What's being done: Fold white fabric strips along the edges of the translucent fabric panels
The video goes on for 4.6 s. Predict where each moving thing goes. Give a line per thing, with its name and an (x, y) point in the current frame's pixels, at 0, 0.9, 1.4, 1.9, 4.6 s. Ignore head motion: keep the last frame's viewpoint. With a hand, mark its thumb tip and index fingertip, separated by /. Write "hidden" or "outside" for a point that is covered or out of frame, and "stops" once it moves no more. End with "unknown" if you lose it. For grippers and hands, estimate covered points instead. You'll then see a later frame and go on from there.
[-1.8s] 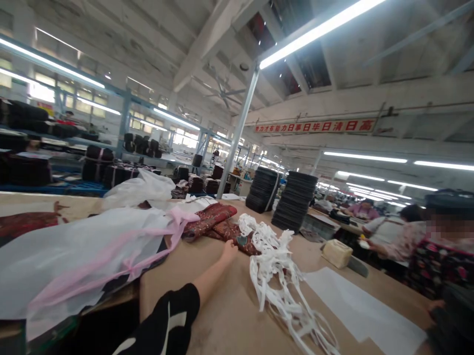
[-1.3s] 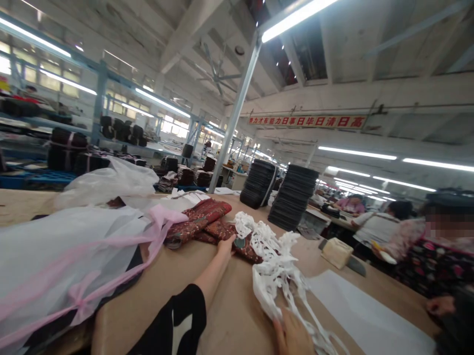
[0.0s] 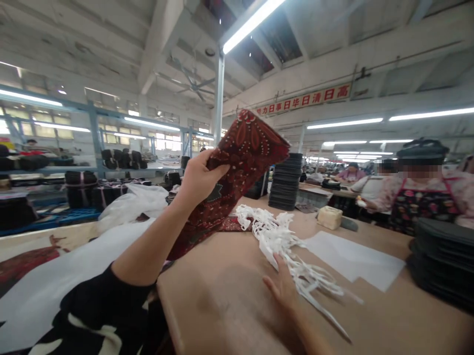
red floral fabric panel with translucent backing: (228, 180) outside outside hidden outside
left hand: (230, 167)/(228, 157) outside/(283, 354) unknown

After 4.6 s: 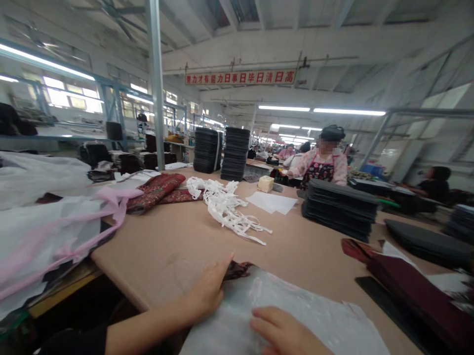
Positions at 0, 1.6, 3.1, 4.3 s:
red floral fabric panel with translucent backing: (285, 318) hidden (247, 236) (247, 236)
tangled bunch of white fabric strips: (224, 205) (224, 205) (240, 203) (230, 200)
single white fabric strip: hidden hidden (289, 248) (323, 209)

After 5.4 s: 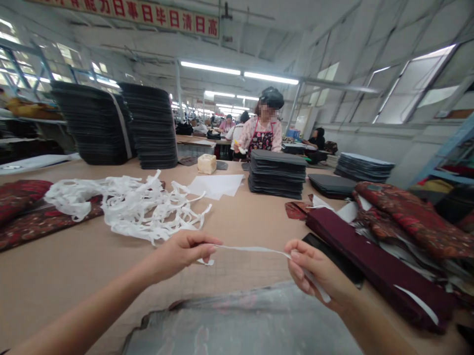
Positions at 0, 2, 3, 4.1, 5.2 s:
red floral fabric panel with translucent backing: (244, 326) (211, 354) outside (224, 340) outside
single white fabric strip: (259, 249) (216, 331) (216, 331) (216, 331) hidden
left hand: (217, 248)/(221, 247) outside outside outside outside

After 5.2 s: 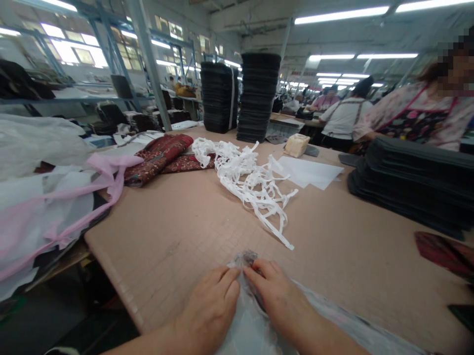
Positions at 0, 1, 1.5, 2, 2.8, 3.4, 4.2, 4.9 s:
red floral fabric panel with translucent backing: (270, 330) (295, 345) (295, 345) (295, 345) (295, 345) (295, 345) (295, 345) outside
single white fabric strip: hidden (316, 319) (320, 318) (312, 314) (281, 297) (310, 312) (305, 306) (373, 339)
left hand: (230, 293)/(242, 290) (239, 272)/(243, 279) (237, 272)/(240, 278) (239, 282)/(251, 278) (316, 337)/(325, 337) (314, 330)/(346, 338) (322, 327)/(326, 334) (374, 339)/(373, 340)

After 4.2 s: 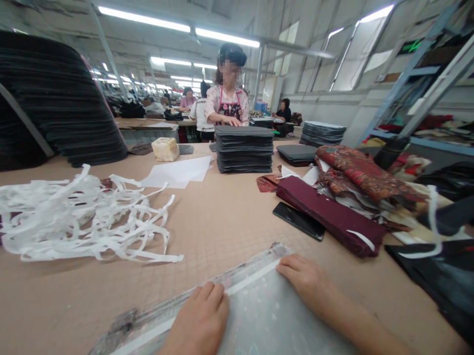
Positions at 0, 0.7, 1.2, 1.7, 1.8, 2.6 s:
red floral fabric panel with translucent backing: (253, 318) (295, 327) (313, 332) (262, 333) (244, 341) outside
single white fabric strip: (211, 299) (257, 271) (230, 287) (211, 292) (198, 300) (214, 297)
left hand: (220, 306)/(228, 306) (248, 275)/(249, 275) (275, 271)/(280, 265) (189, 326)/(212, 308) (152, 345)/(183, 322) (165, 325)/(167, 326)

